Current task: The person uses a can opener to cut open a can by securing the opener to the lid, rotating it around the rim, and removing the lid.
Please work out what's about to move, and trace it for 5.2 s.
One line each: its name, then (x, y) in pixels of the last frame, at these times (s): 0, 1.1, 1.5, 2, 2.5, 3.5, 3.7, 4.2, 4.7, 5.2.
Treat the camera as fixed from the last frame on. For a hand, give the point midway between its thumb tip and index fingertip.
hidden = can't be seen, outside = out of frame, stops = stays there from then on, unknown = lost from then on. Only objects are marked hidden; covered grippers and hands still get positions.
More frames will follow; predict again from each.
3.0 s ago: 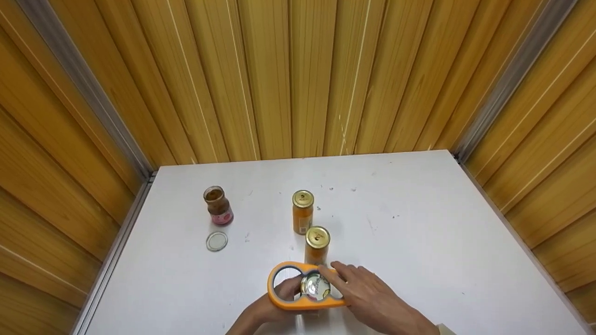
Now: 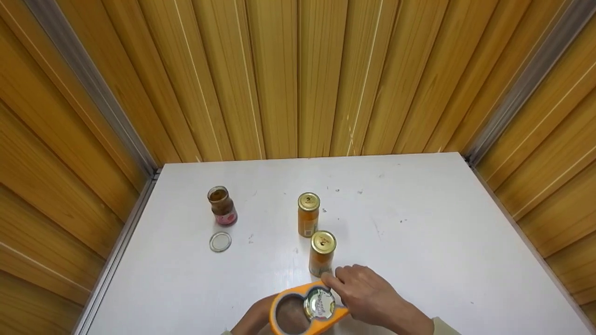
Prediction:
orange and grey jar opener: (310, 308) (321, 308) (328, 305) (330, 304) (333, 302) (331, 302) (332, 303) (332, 303) (331, 302) (329, 299)
glass jar of yellowish food: hidden (308, 322) (290, 305) (264, 257) (262, 215) (265, 201) stops
white printed jar lid: (319, 303) (331, 301) (339, 301) (340, 301) (343, 300) (341, 301) (342, 301) (342, 302) (341, 299) (339, 295)
right hand: (338, 293) (343, 290) (355, 288) (356, 291) (358, 292) (354, 293) (356, 293) (355, 294) (354, 291) (352, 288)

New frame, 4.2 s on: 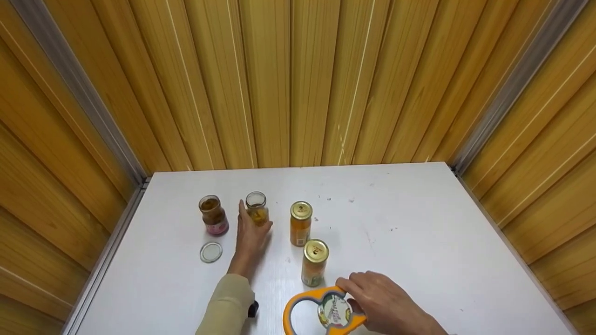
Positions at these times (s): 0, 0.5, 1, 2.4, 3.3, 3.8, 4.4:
white printed jar lid: (335, 311) (334, 308) (333, 304) (333, 308) (329, 313) (328, 313) (324, 316)
left hand: (260, 214) (258, 226) (264, 238) (322, 310) (327, 315) (325, 312) (322, 314)

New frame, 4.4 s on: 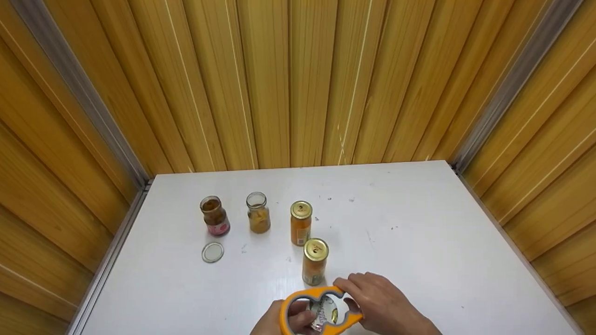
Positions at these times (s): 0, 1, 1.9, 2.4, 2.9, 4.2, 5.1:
orange and grey jar opener: (321, 312) (323, 313) (325, 312) (325, 313) (325, 315) (329, 313) (334, 310)
white printed jar lid: (324, 314) (253, 253) (260, 245) (258, 247) stops
left hand: (322, 312) (253, 254) (261, 250) (258, 254) (257, 254) (266, 255) (278, 250)

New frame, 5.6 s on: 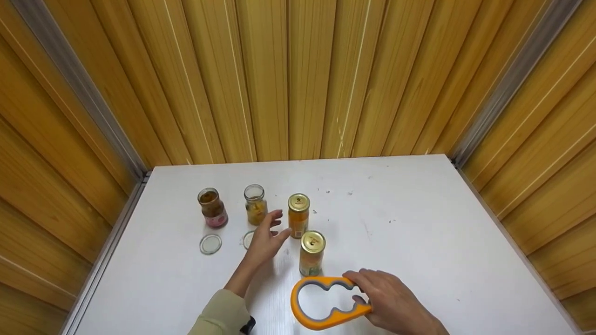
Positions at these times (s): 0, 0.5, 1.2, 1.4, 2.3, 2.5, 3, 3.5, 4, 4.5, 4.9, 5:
orange and grey jar opener: (332, 301) (333, 301) (334, 300) (334, 300) (333, 297) (334, 294) (334, 288) (327, 287) (323, 294) (320, 297) stops
tall glass jar of orange fruit: (298, 218) (298, 218) (294, 220) (290, 223) (274, 250) (272, 260) (272, 282) (300, 309) (321, 311) stops
gold metal jar lid: (299, 202) (298, 202) (295, 205) (290, 207) (273, 235) (270, 245) (270, 268) (300, 294) (323, 295) stops
left hand: (291, 223) (302, 213) (301, 215) (297, 217) (281, 244) (279, 254) (279, 277) (308, 307) (329, 304) stops
right hand: (353, 295) (354, 294) (355, 294) (356, 294) (353, 293) (355, 290) (358, 283) (352, 280) (349, 285) stops

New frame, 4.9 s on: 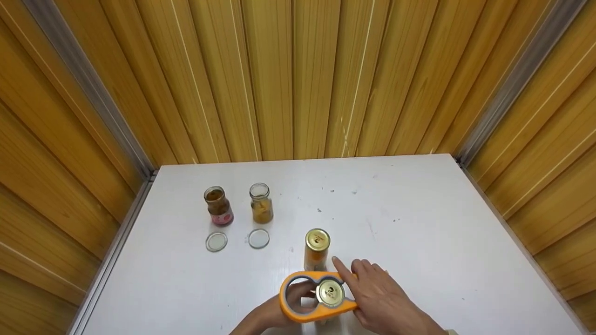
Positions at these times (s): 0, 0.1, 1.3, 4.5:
orange and grey jar opener: (320, 295) (321, 294) (321, 289) (311, 308)
tall glass jar of orange fruit: (328, 310) (328, 310) (328, 312) (309, 317)
gold metal jar lid: (331, 293) (331, 293) (331, 292) (321, 303)
left hand: (332, 299) (332, 299) (338, 299) (323, 320)
right hand: (351, 284) (351, 285) (350, 298) (340, 284)

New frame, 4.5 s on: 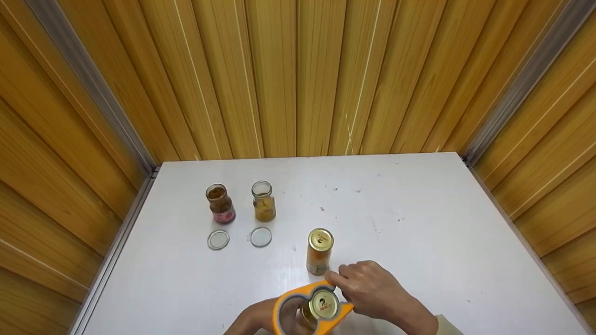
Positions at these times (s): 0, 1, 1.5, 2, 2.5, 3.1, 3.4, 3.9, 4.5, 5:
orange and grey jar opener: (314, 310) (333, 301) (335, 299) (339, 297) (342, 293) (342, 294) (340, 293) (338, 291) stops
tall glass jar of orange fruit: (312, 319) (271, 271) (285, 236) (297, 213) (304, 202) stops
gold metal jar lid: (324, 304) (342, 296) (345, 295) (349, 293) (352, 290) (353, 290) (351, 290) (348, 288) stops
left hand: (326, 323) (283, 270) (294, 233) (305, 212) (310, 202) (311, 200) (307, 200) (297, 202) (284, 219) (280, 239)
right hand: (343, 286) (363, 283) (365, 284) (369, 283) (372, 281) (372, 282) (370, 281) stops

